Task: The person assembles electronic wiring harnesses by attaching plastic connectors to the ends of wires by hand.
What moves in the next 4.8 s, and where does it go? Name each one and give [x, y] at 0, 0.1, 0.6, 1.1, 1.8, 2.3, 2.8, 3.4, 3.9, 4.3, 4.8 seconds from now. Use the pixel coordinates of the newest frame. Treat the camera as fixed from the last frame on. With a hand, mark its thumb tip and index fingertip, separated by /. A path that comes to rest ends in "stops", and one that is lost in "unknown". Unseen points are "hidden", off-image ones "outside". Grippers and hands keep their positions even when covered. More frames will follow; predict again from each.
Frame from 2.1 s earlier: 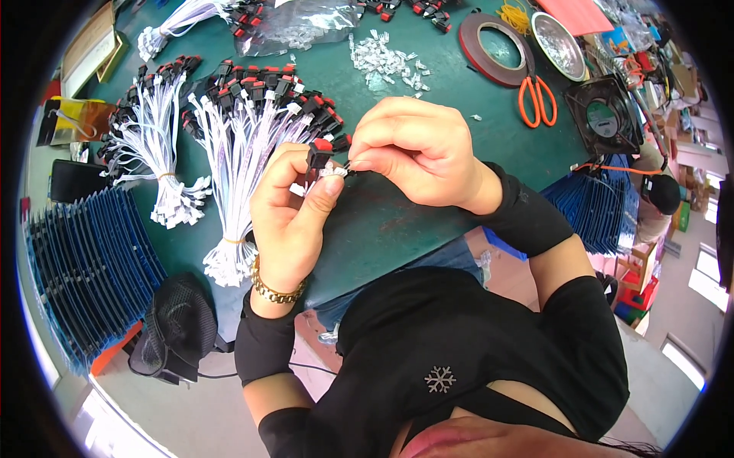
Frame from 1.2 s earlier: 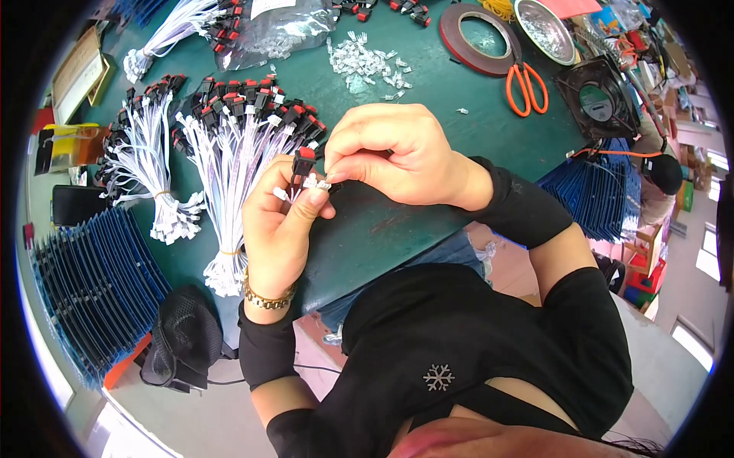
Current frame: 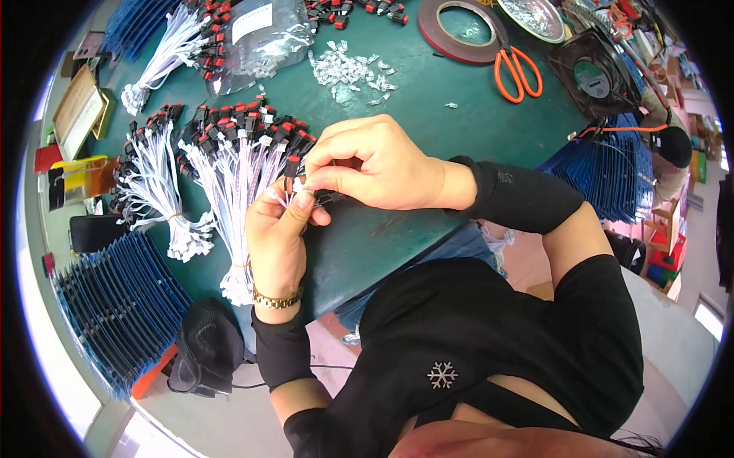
small bunch of white wires with red-black switches: [296, 183] [296, 186] [303, 185] [313, 195] [316, 198] [308, 189] [312, 200] [319, 202] [304, 195] [318, 209] [306, 202]
small clear LED piece: [305, 184] [303, 187] [309, 180] [313, 181] [321, 194] [320, 193] [325, 202] [325, 201] [324, 199] [324, 202] [313, 198]
left hand: [305, 191]/[309, 185] [306, 190]/[309, 185] [304, 190]/[309, 181] [309, 187]/[318, 188] [317, 198]/[307, 185] [308, 200]/[306, 180] [319, 211]/[314, 190] [322, 211]/[320, 195] [318, 212]/[309, 189] [322, 208]/[315, 196] [313, 203]/[312, 192]
right hand: [313, 183]/[311, 176] [314, 178]/[310, 174] [315, 172]/[311, 173] [318, 167]/[316, 171] [326, 187]/[320, 174] [337, 196]/[323, 188] [342, 210]/[326, 198] [340, 199]/[326, 188] [341, 201]/[324, 189] [336, 201]/[326, 186] [324, 200]/[316, 187]

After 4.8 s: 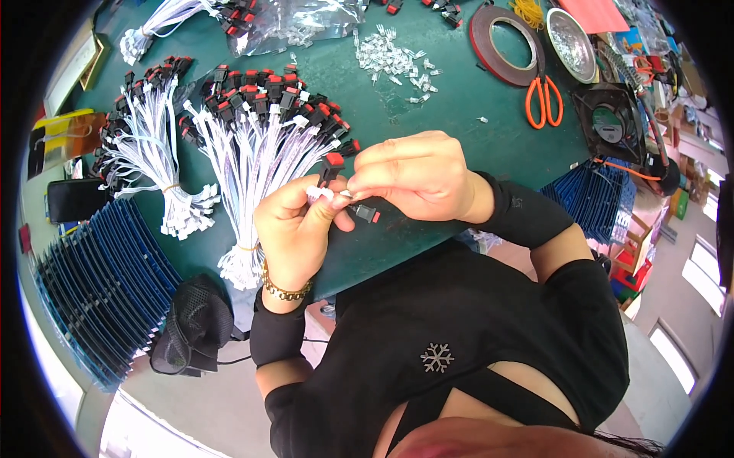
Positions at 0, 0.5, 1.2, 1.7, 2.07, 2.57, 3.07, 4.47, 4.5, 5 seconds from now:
small bunch of white wires with red-black switches: [333, 191] [323, 178] [371, 198] [364, 200] [364, 206] [366, 211] [363, 211] [365, 220] [364, 220] [353, 219]
small clear LED piece: hidden hidden [414, 97] [365, 164] [367, 185] [369, 190] [362, 190] [364, 195] [363, 195] [362, 201]
left hand: [341, 194]/[340, 181] [339, 186]/[338, 169] [358, 189]/[371, 186] [352, 187]/[356, 181] [352, 191]/[353, 185] [354, 194]/[355, 186] [351, 195]/[354, 186] [355, 200]/[353, 189] [355, 199]/[354, 188] [348, 198]/[347, 191]
right hand: [358, 195]/[357, 183] [360, 182]/[357, 175] [429, 96]/[426, 86] [380, 161]/[370, 155] [378, 180]/[372, 174] [376, 181]/[378, 176] [372, 184]/[372, 180] [371, 190]/[375, 185] [371, 189]/[375, 184] [361, 210]/[375, 198]

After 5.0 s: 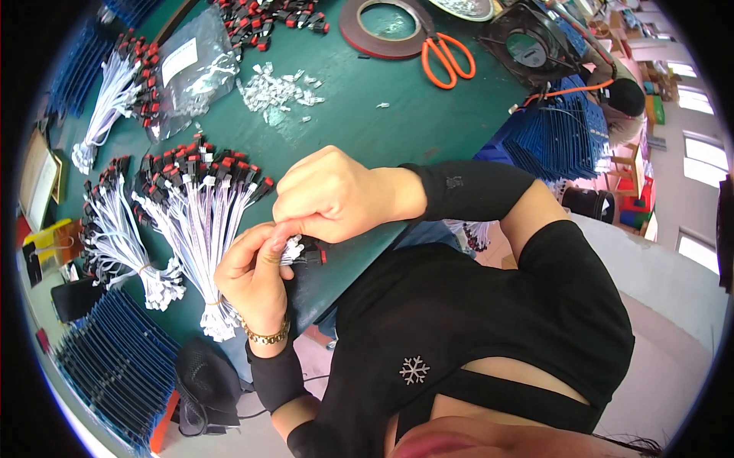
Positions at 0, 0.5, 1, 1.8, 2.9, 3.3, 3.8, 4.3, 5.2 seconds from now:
small bunch of white wires with red-black switches: [295, 250] [328, 274] [325, 283] stops
white wire with red-black switch: hidden hidden hidden hidden [249, 199] [266, 204] [256, 216] [266, 217] [260, 224]
small clear LED piece: [383, 105] [384, 104] [308, 210] [288, 210] [248, 129] [250, 176] [253, 201] [257, 210] [252, 217]
left hand: [279, 233]/[277, 226] [332, 292]/[331, 275] [300, 217]/[310, 213] [287, 213]/[289, 207] [264, 197]/[251, 198] [262, 214]/[253, 215] [257, 217]/[255, 207] [266, 218]/[265, 204] [255, 220]/[258, 209]
right hand: [281, 239]/[291, 224] [384, 109]/[387, 97] [323, 202]/[319, 198] [296, 209]/[295, 202] [252, 124]/[250, 129] [261, 171]/[257, 171] [262, 195]/[259, 195] [268, 201]/[260, 198] [265, 211]/[260, 203]

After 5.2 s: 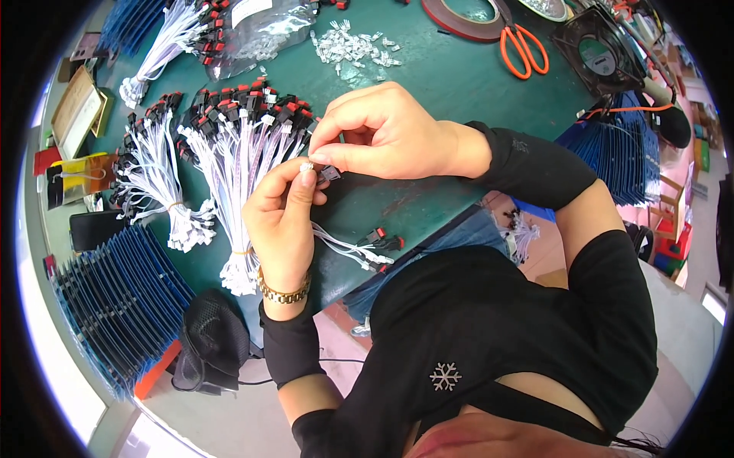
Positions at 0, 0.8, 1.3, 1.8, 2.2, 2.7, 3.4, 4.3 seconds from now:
white wire with red-black switch: [315, 172] [324, 174] [329, 182] [348, 212] [339, 188] stops
white wire with red-black switch: hidden hidden hidden hidden [295, 128] [305, 150] [286, 155] [288, 158]
small clear LED piece: [309, 161] [317, 165] [319, 174] hidden hidden hidden hidden hidden
small clear LED piece: hidden hidden hidden hidden [379, 67] [345, 107] [295, 163] [292, 155]
left hand: [310, 170]/[314, 160] [316, 173]/[318, 162] [323, 175]/[328, 172] [337, 217]/[344, 192] [316, 149]/[309, 144] [311, 164]/[305, 149] [286, 163]/[300, 168] [290, 168]/[300, 170]
right hand: [324, 158]/[321, 150] [328, 158]/[324, 152] [329, 169]/[329, 171] [353, 154]/[344, 146] [391, 68]/[385, 59] [354, 101]/[345, 94] [303, 159]/[293, 156] [298, 149]/[295, 145]

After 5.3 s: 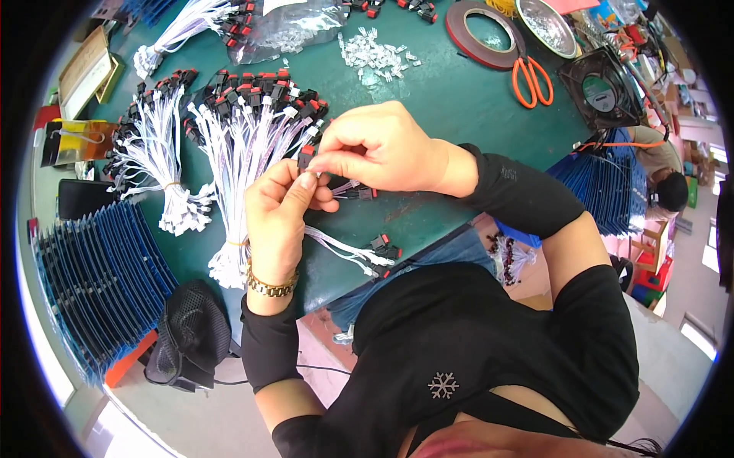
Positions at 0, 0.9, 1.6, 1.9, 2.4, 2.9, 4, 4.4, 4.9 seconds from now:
white wire with red-black switch: [307, 165] [306, 162] [320, 177] [333, 184] [345, 202] [356, 219] stops
white wire with red-black switch: hidden hidden hidden hidden hidden [314, 140] [325, 171] [323, 174] [315, 178]
small clear LED piece: [312, 171] [318, 167] [327, 185] hidden hidden hidden hidden hidden hidden
small clear LED piece: hidden hidden hidden hidden hidden [349, 67] [311, 162] [312, 163] [311, 169]
left hand: [307, 170]/[319, 176] [307, 170]/[316, 181] [324, 187]/[331, 194] [335, 205]/[332, 181] [353, 214]/[333, 222] [313, 141]/[302, 136] [317, 175]/[313, 167] [316, 175]/[313, 167] [311, 179]/[311, 170]
right hand: [320, 164]/[324, 158] [326, 163]/[321, 162] [333, 184]/[331, 182] [364, 113]/[361, 121] [370, 70]/[370, 70] [358, 72]/[357, 66] [315, 150]/[318, 145] [316, 152]/[316, 147] [311, 161]/[318, 150]

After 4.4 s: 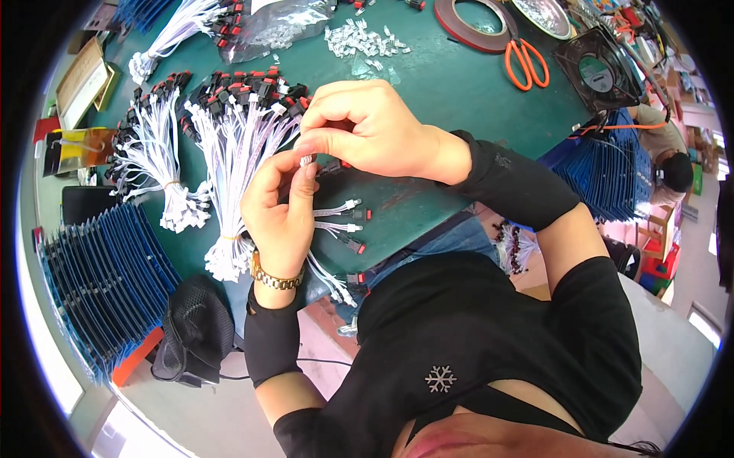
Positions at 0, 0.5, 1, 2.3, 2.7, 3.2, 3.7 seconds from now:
white wire with red-black switch: [317, 165] [308, 170] [316, 172] [329, 159] [333, 176] [333, 176] [340, 187]
small clear LED piece: [303, 155] [302, 160] [304, 160] [317, 151] [321, 166] [326, 164] hidden
left hand: [310, 166]/[306, 159] [305, 171]/[304, 162] [308, 169]/[309, 159] [322, 161]/[317, 151] [319, 169]/[318, 167] [313, 173]/[317, 162] [324, 179]/[329, 171]
right hand: [306, 143]/[305, 139] [301, 152]/[308, 141] [304, 156]/[311, 147] [328, 140]/[323, 138] [330, 158]/[326, 156] [340, 162]/[337, 160] [339, 168]/[319, 165]

